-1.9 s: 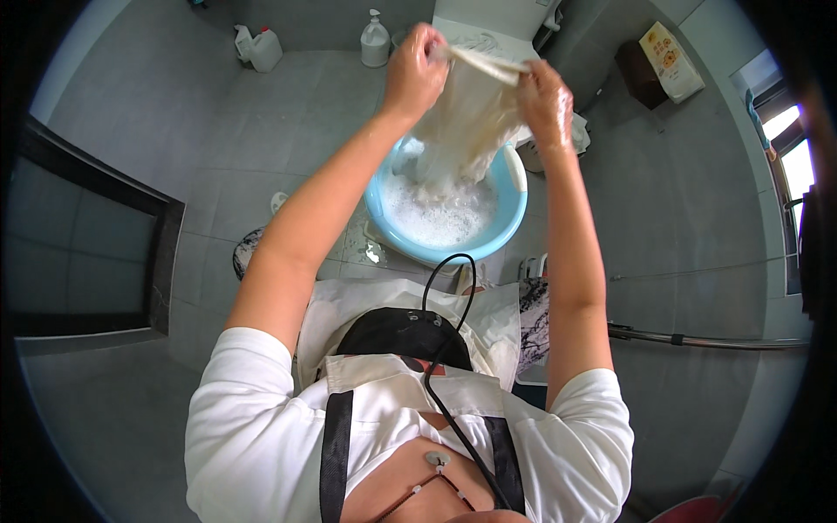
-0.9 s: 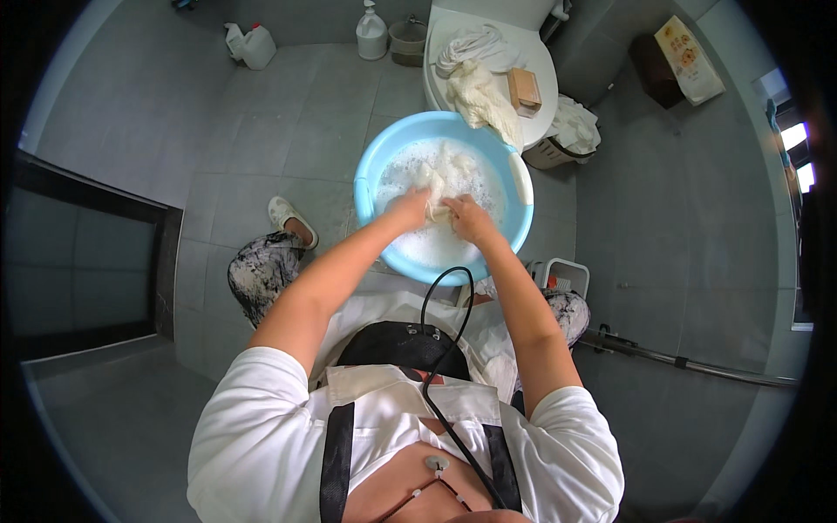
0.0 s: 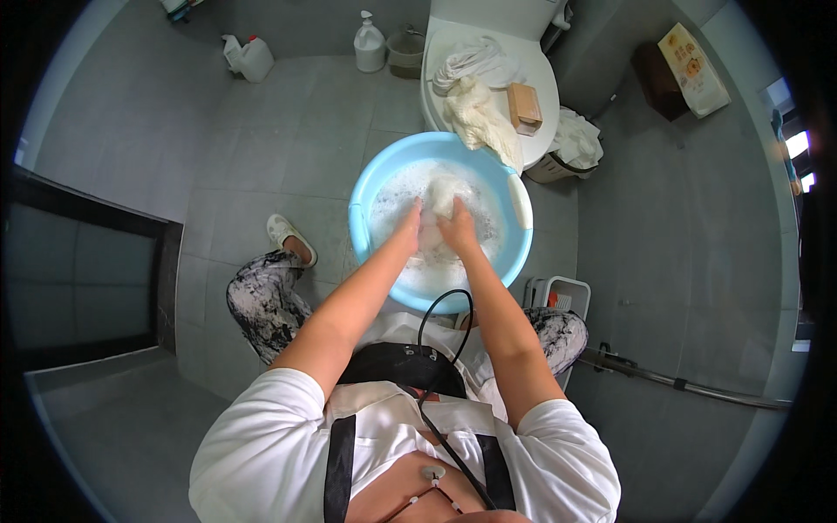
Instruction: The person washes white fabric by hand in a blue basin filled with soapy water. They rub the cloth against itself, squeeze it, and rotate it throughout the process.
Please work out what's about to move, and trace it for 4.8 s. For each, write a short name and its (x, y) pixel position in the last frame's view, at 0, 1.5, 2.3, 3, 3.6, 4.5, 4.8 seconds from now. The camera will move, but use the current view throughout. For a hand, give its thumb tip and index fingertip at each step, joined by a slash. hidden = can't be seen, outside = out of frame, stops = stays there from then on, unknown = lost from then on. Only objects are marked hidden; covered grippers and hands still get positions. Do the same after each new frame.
wet cream-white cloth: (441, 203) (429, 209) (437, 213) (435, 210) (434, 226) (471, 185) (459, 206)
left hand: (417, 193)/(426, 205) (406, 193)/(413, 193) (430, 187)/(443, 196) (421, 220)/(411, 182) (416, 212)/(405, 207) (433, 147)/(429, 149) (421, 186)/(418, 175)
right hand: (438, 221)/(454, 198) (443, 215)/(446, 210) (444, 203)/(447, 200) (461, 224)/(462, 196) (451, 226)/(455, 225) (548, 148)/(537, 147) (498, 195)/(511, 177)

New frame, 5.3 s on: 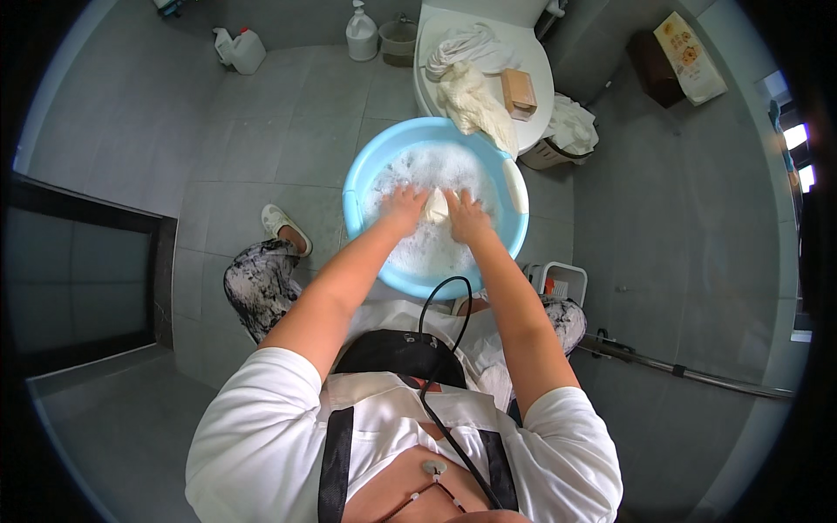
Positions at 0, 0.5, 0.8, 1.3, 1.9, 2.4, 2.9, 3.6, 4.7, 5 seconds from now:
wet cream-white cloth: (437, 207) (435, 199) (434, 194) (444, 174) (440, 169) (435, 171) (442, 170) (435, 197) (427, 190) (429, 186)
left hand: (411, 224)/(423, 194) (417, 218)/(415, 204) (415, 200)/(416, 186) (411, 173)/(431, 170) (421, 139)/(451, 148) (447, 150)/(455, 162) (446, 145)/(456, 151) (400, 173)/(391, 180) (429, 165)/(440, 166) (436, 148)/(442, 150)
right hand: (456, 229)/(450, 197) (458, 233)/(459, 229) (455, 205)/(454, 189) (465, 184)/(465, 144) (435, 206)/(441, 175) (424, 217)/(430, 215) (457, 151)/(458, 154) (481, 160)/(473, 160) (440, 206)/(444, 169) (437, 191)/(465, 161)

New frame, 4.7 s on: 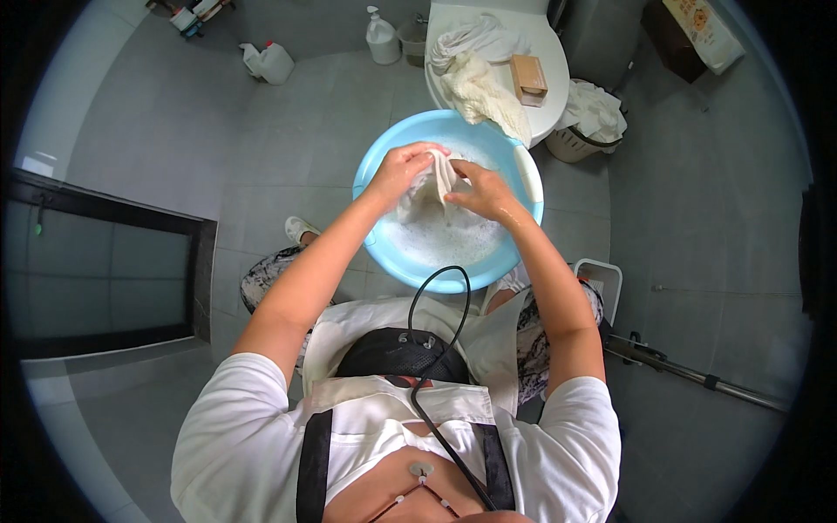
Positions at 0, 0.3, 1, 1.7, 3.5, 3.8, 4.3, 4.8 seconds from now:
wet cream-white cloth: (434, 183) (432, 178) (438, 183) (434, 182) (447, 174) (456, 191) (466, 215) (435, 179)
left hand: (432, 157)/(444, 158) (437, 139)/(444, 141) (430, 145)/(428, 151) (411, 146)/(411, 148) (404, 157)/(396, 148) (425, 171)/(417, 162) (423, 187)/(419, 185) (427, 158)/(442, 164)
right hand: (450, 200)/(454, 161) (442, 183)/(468, 150) (473, 173)/(475, 163) (473, 166)/(473, 174) (484, 156)/(480, 156) (472, 174)/(482, 162) (475, 184)/(483, 175) (422, 191)/(431, 185)

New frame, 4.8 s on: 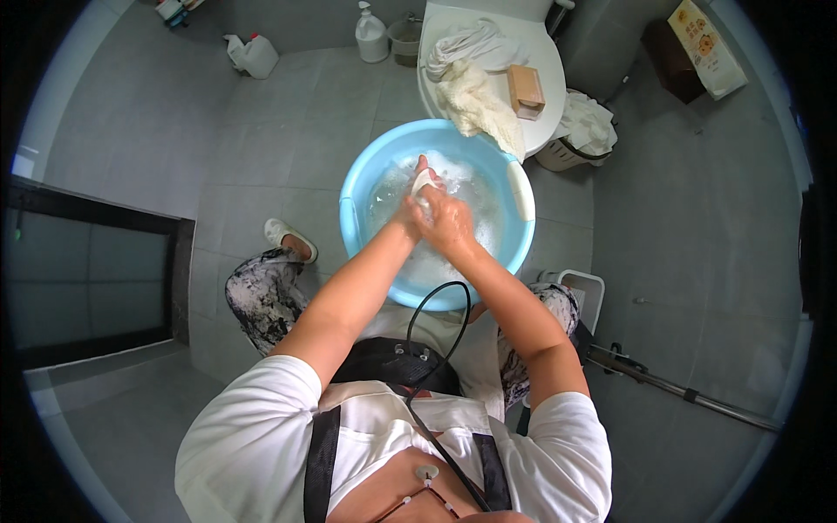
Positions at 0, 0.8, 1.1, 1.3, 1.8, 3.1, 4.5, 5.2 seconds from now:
wet cream-white cloth: (424, 191) (425, 193) (429, 202) (430, 204) (442, 194) (450, 218) (431, 193) (451, 196)
left hand: (416, 167)/(431, 174) (407, 189)/(407, 188) (421, 182)/(429, 183) (427, 182)/(442, 186) (405, 157)/(424, 165) (434, 237)/(439, 213) (428, 151)/(448, 160) (408, 164)/(416, 169)
right hand: (411, 204)/(421, 198) (444, 198)/(459, 189) (428, 188)/(434, 178) (425, 184)/(434, 181) (449, 199)/(457, 181) (466, 225)/(463, 195) (417, 218)/(425, 185) (484, 185)/(486, 177)

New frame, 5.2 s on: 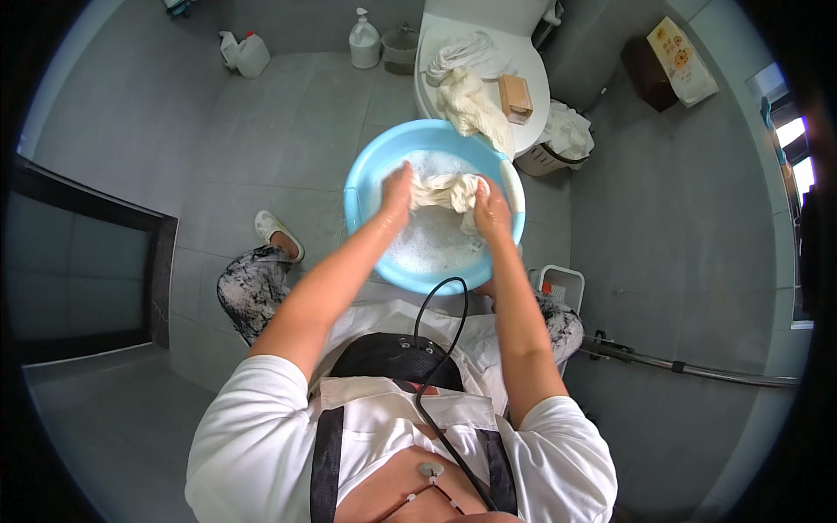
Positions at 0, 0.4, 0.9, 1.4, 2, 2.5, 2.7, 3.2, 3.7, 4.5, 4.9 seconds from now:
wet cream-white cloth: (447, 194) (434, 198) (442, 212) (450, 210) (420, 195) (424, 206) (432, 209) (436, 207) (442, 183) (427, 203) (423, 209)
left hand: (407, 162)/(413, 168) (398, 165)/(397, 161) (399, 233)/(402, 225) (398, 191)/(399, 188) (395, 168)/(394, 162) (397, 188)/(405, 194) (399, 178)/(418, 183) (419, 171)/(431, 182) (382, 172)/(389, 174) (416, 172)/(435, 176) (422, 175)/(431, 186)
right hand: (480, 183)/(479, 177) (468, 209)/(469, 192) (450, 232)/(451, 222) (486, 177)/(484, 181) (440, 203)/(441, 188) (437, 213)/(433, 203) (437, 215)/(432, 190) (433, 201)/(443, 200) (461, 193)/(469, 187) (422, 212)/(431, 192) (428, 198)/(433, 205)

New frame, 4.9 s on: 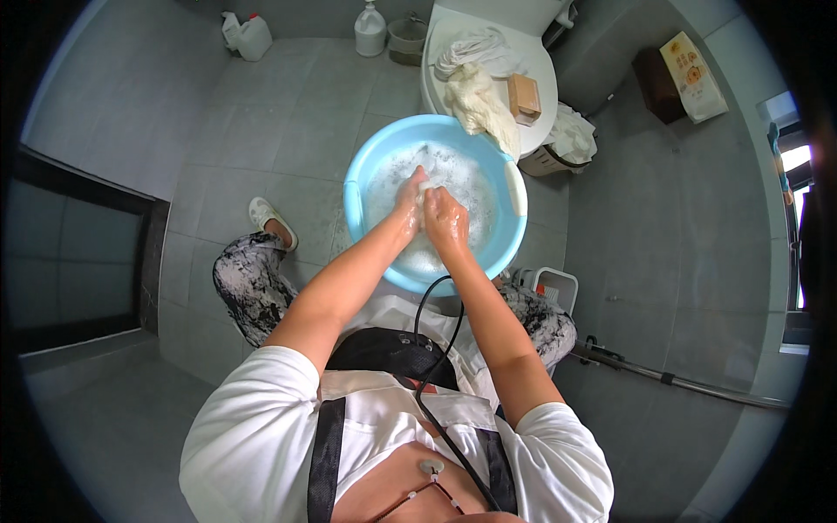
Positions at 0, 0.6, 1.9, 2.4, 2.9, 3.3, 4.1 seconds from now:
wet cream-white cloth: (424, 204) (428, 190) (439, 207) (455, 205) (445, 184) (434, 190) (429, 211)
left hand: (424, 169)/(432, 181) (395, 167)/(397, 167) (423, 171)/(442, 182) (432, 185)/(433, 172) (396, 159)/(399, 155) (400, 172)/(403, 171) (420, 169)/(438, 177)
right hand: (429, 193)/(434, 201) (443, 212)/(458, 193) (442, 184)/(449, 188) (489, 190)/(475, 189) (491, 191)/(490, 192) (446, 207)/(454, 191) (425, 233)/(426, 204)

